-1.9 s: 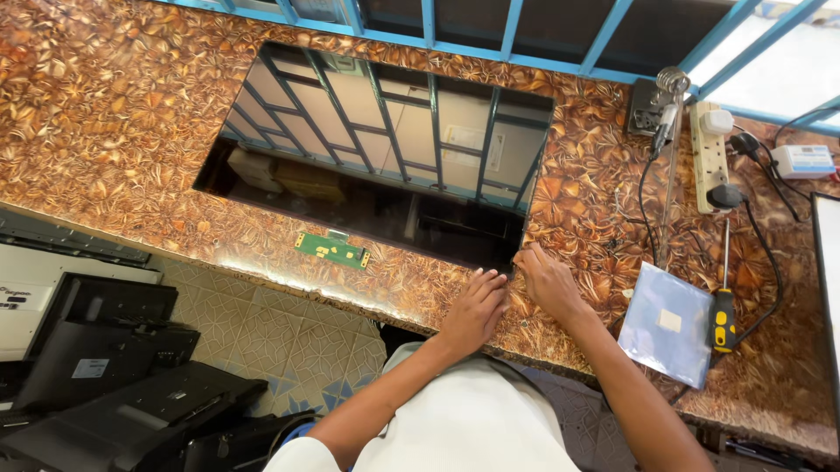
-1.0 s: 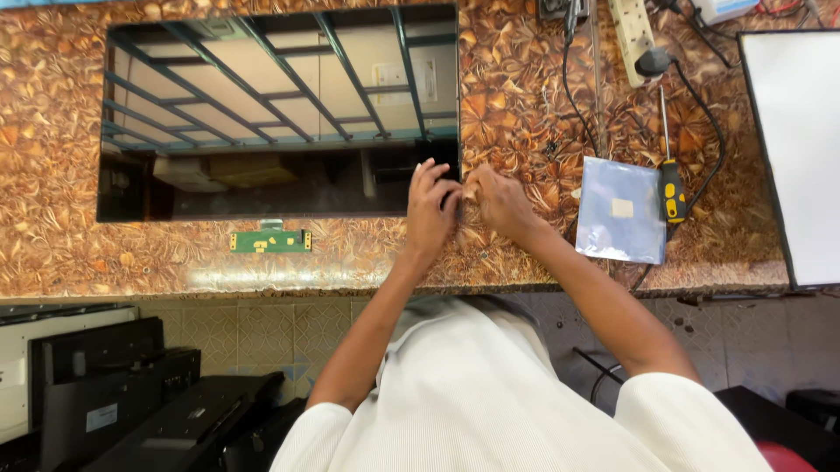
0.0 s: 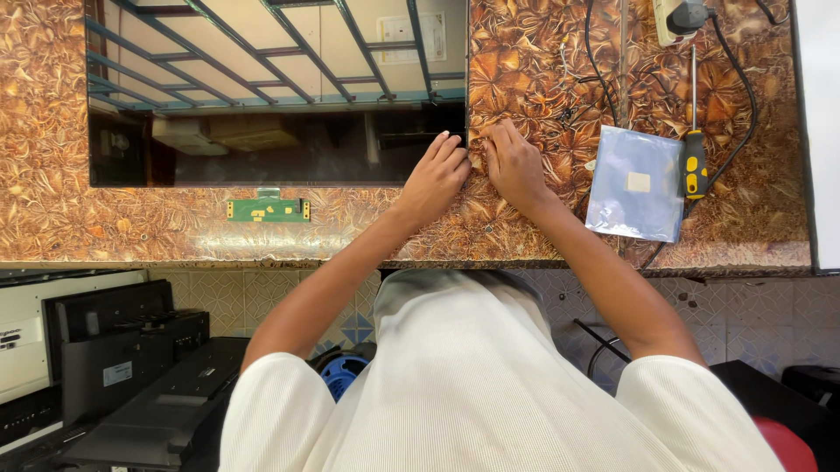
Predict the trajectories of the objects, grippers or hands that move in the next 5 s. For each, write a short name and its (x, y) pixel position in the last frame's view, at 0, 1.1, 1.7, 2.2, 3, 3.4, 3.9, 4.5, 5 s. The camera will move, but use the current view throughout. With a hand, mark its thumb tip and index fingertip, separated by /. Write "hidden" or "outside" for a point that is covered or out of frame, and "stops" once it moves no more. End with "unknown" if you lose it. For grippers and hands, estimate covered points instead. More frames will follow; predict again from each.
thin black adhesive strip: hidden (471, 146) (470, 155) (473, 150) (470, 137) (475, 133) (472, 126) (478, 116) (473, 110)
left hand: (469, 169)/(467, 161) (468, 162)/(462, 157) (467, 154)/(464, 153) (469, 160)/(466, 156) (463, 140)/(468, 128) (471, 147)/(468, 142) (475, 126)/(470, 120) (471, 124)/(467, 123) (462, 110)/(470, 96)
right hand: (486, 143)/(482, 138) (483, 148)/(476, 147) (471, 159)/(476, 156) (475, 145)/(476, 146) (472, 138)/(474, 137) (483, 130)/(482, 132) (466, 134)/(473, 134) (493, 111)/(485, 113) (480, 113)/(480, 115)

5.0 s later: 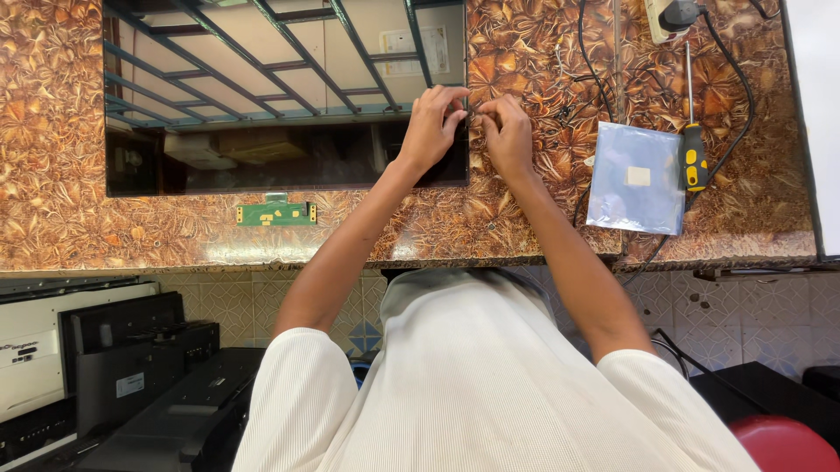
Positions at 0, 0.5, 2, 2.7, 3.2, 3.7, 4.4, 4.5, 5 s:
thin black adhesive strip: (472, 111) (478, 105) (475, 80) (478, 76) (474, 71) (472, 72) (478, 56) (477, 56) (470, 80)
left hand: (462, 112)/(469, 98) (468, 107)/(463, 109) (445, 88)/(469, 73) (473, 72)/(473, 73) (465, 80)/(465, 78) (467, 67)/(465, 65) (464, 68)/(466, 67) (461, 69)/(462, 68) (463, 77)/(461, 77)
right hand: (480, 114)/(480, 116) (489, 103)/(481, 98) (476, 80)/(478, 84) (464, 85)/(469, 84) (482, 69)/(479, 71) (473, 75)/(470, 78) (481, 61)/(481, 64) (492, 68)/(475, 53) (468, 79)/(465, 82)

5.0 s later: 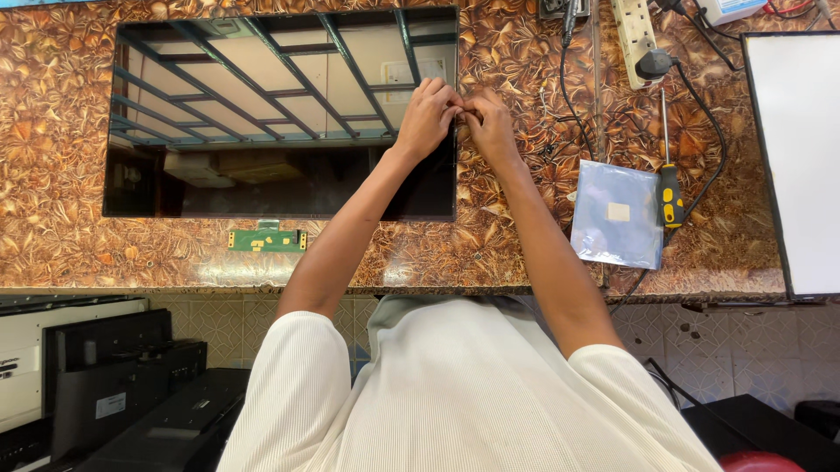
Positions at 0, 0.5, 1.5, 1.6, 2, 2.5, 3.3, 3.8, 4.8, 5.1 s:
thin black adhesive strip: (465, 110) (464, 108) (464, 99) (463, 100) (466, 95) (471, 93) (478, 82) (471, 82) (469, 74) (469, 73)
left hand: (459, 107)/(456, 106) (461, 104)/(462, 105) (461, 90)/(461, 90) (459, 91)/(460, 91) (451, 98)/(457, 93) (456, 98)/(456, 98) (462, 81)/(463, 84) (461, 73)/(462, 77) (442, 91)/(450, 93) (452, 98)/(457, 97)
right hand: (463, 109)/(460, 111) (464, 107)/(464, 109) (457, 100)/(467, 107) (457, 95)/(462, 100) (470, 85)/(472, 92) (482, 80)/(478, 84) (487, 84)/(484, 74) (455, 75)/(474, 91) (475, 66)/(472, 66) (475, 66)/(472, 66)

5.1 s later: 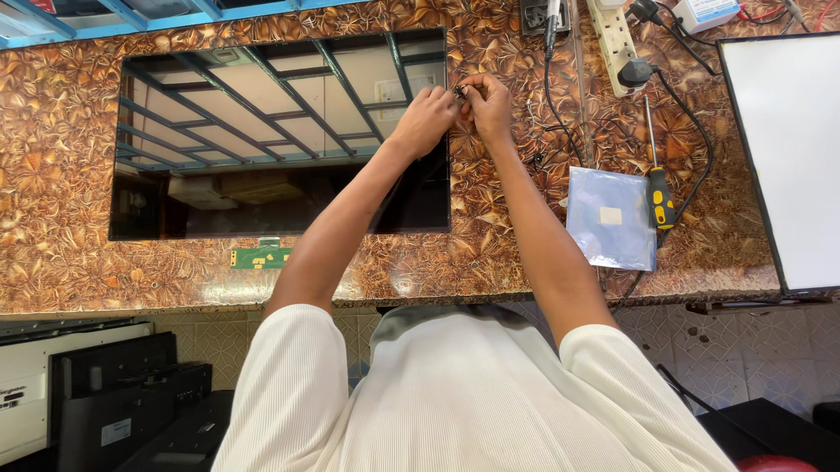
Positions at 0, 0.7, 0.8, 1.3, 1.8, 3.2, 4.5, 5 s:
left hand: (445, 116)/(449, 115) (447, 114)/(446, 104) (447, 120)/(445, 105) (444, 124)/(439, 113) (444, 126)/(436, 125) (447, 122)/(433, 114) (450, 136)/(447, 122) (452, 133)/(449, 128)
right hand: (465, 85)/(462, 86) (465, 86)/(461, 79) (464, 86)/(460, 79) (453, 94)/(449, 89) stops

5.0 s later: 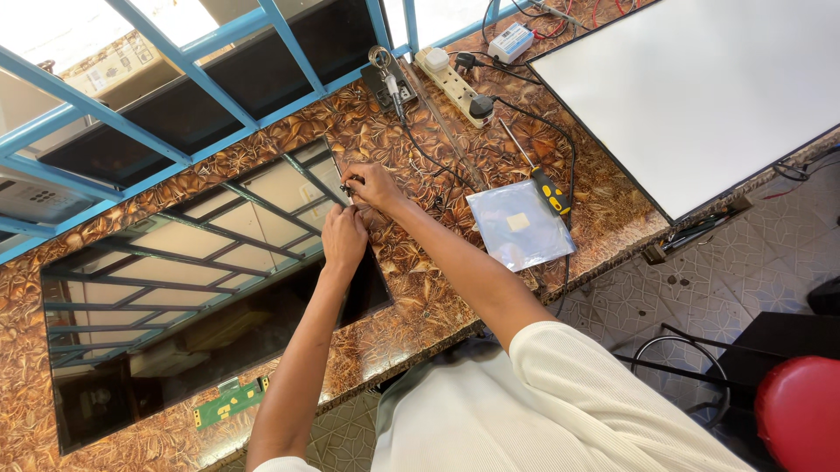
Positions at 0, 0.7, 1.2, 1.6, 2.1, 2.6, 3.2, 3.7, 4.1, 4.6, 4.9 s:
left hand: (359, 214)/(355, 210) (350, 209)/(347, 206) (352, 206)/(349, 205) (353, 204)/(345, 203) (330, 203)/(324, 205) (334, 210)/(337, 204) (357, 215)/(356, 208) (352, 224)/(350, 205) stops

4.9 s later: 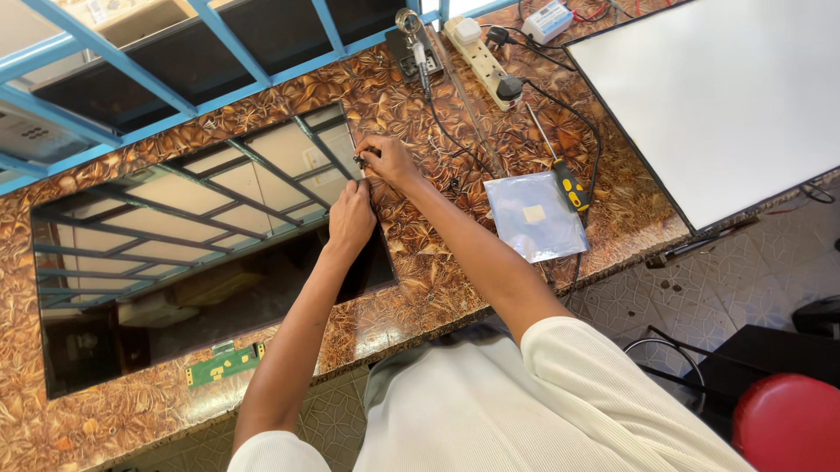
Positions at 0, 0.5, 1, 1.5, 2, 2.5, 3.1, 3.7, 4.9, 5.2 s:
left hand: (362, 199)/(364, 182) (362, 206)/(364, 181) (362, 207)/(363, 176) (365, 197)/(365, 183) (368, 179)/(367, 172) (366, 172)/(366, 162) (378, 186)/(371, 188) (363, 178)/(367, 179) (369, 182)/(364, 184) (371, 183)/(365, 185)

